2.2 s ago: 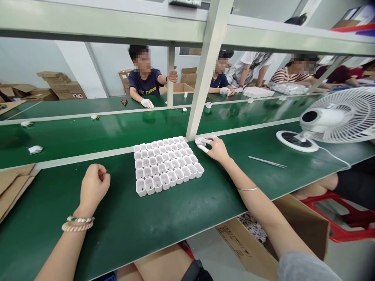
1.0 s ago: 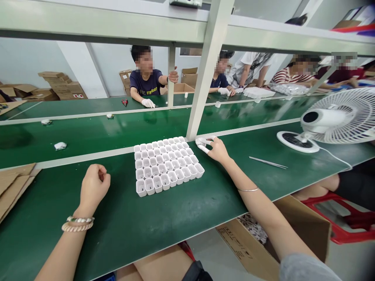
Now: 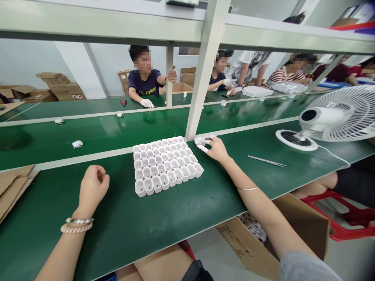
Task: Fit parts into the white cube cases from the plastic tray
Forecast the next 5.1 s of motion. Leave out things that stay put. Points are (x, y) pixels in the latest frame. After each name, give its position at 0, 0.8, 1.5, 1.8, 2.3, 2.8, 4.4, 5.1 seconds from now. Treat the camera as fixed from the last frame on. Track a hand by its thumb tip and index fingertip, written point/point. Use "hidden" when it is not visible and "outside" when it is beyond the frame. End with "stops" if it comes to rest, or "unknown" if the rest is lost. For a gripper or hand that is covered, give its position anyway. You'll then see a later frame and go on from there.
left hand: (106, 176)/(103, 174) (106, 176)/(104, 174) (106, 176)/(103, 174) (106, 176)/(104, 174) (106, 176)/(104, 174) (107, 176)/(104, 174) (108, 176)/(105, 177) (139, 188)/(136, 180)
right hand: (200, 146)/(202, 142) (200, 145)/(201, 141) (201, 144)/(203, 140) (201, 145)/(203, 141) (201, 145)/(201, 142) (203, 144)/(203, 141) (204, 138)/(202, 143) (178, 140)/(176, 138)

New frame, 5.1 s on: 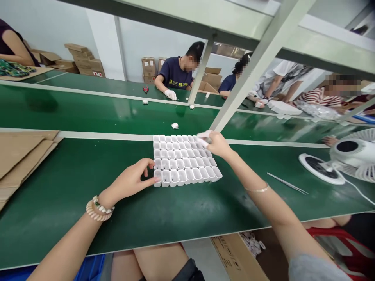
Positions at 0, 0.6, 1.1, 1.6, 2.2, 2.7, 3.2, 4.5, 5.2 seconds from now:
white cube case: (158, 178) (152, 179) (137, 160) (140, 159) (140, 160) (141, 162) (138, 160) (143, 163) (136, 160)
white-capped circuit board part: (175, 126) (181, 127) (182, 125) (156, 155) (156, 157) (155, 159) (150, 157) (145, 162) (145, 158)
left hand: (158, 177)/(154, 168) (152, 186)/(150, 186) (145, 167)/(137, 157) (146, 165)/(144, 151) (147, 165)/(146, 150) (148, 166)/(149, 152) (151, 165)/(145, 151) (147, 169)/(140, 154) (147, 164)/(143, 154)
right hand: (200, 139)/(197, 137) (183, 133)/(183, 127) (182, 129)/(183, 125) (159, 159)/(156, 148) (161, 159)/(153, 147) (160, 162)/(152, 149) (156, 168)/(150, 147) (157, 173)/(151, 161) (153, 179)/(148, 164)

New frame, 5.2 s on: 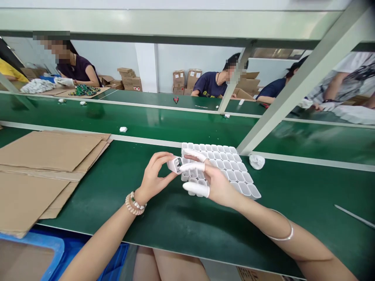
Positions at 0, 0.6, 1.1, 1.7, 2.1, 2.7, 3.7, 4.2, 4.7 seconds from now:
white cube case: (175, 165) (180, 174) (176, 167) (178, 169) (172, 170) (193, 136) (216, 141) stops
white cube case: (184, 176) (184, 176) (184, 176) (184, 176) (184, 176) (184, 176) (177, 171) (176, 166) (173, 162)
white-capped circuit board part: (123, 129) (123, 129) (123, 129) (123, 129) (123, 129) (123, 129) (123, 129) (158, 139) hidden
left hand: (178, 170)/(176, 160) (183, 175)/(178, 161) (181, 173)/(177, 159) (184, 176)/(181, 161) (184, 176)/(179, 160) (184, 182)/(184, 172) (180, 179)/(180, 167) (177, 172)/(179, 160) (174, 169)/(177, 156)
right hand: (184, 186)/(180, 170) (184, 183)/(175, 167) (185, 183)/(177, 168) (184, 180)/(178, 168) (184, 178)/(179, 165) (202, 137)/(200, 132) (179, 137)/(174, 131) (182, 139)/(178, 135) unknown

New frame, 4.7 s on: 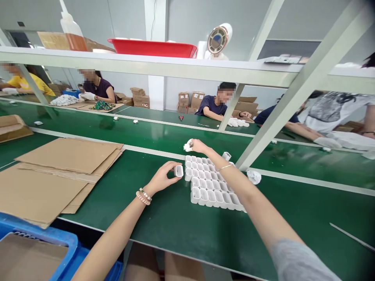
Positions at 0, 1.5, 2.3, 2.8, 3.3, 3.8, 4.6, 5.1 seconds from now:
white cube case: (179, 171) (184, 170) (185, 171) (184, 166) (185, 164) (192, 162) (218, 166) (230, 153)
white-capped circuit board part: hidden (193, 168) (193, 167) (188, 165) (187, 167) (190, 166) (201, 166) (222, 152)
left hand: (180, 177)/(182, 166) (186, 181)/(186, 168) (187, 183)/(187, 170) (186, 179)/(184, 167) (186, 179)/(184, 167) (186, 179)/(184, 167) (180, 171)/(173, 165) (188, 155)/(182, 150)

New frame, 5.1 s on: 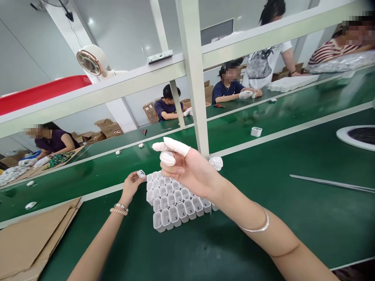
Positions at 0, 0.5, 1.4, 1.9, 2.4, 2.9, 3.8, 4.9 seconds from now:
right hand: (161, 136)/(155, 147) (160, 143)/(146, 144) (144, 171)/(139, 158) (142, 170)/(139, 158) (148, 164)/(144, 153) (148, 164)/(143, 154) (147, 165)/(144, 151) (152, 161)/(147, 151)

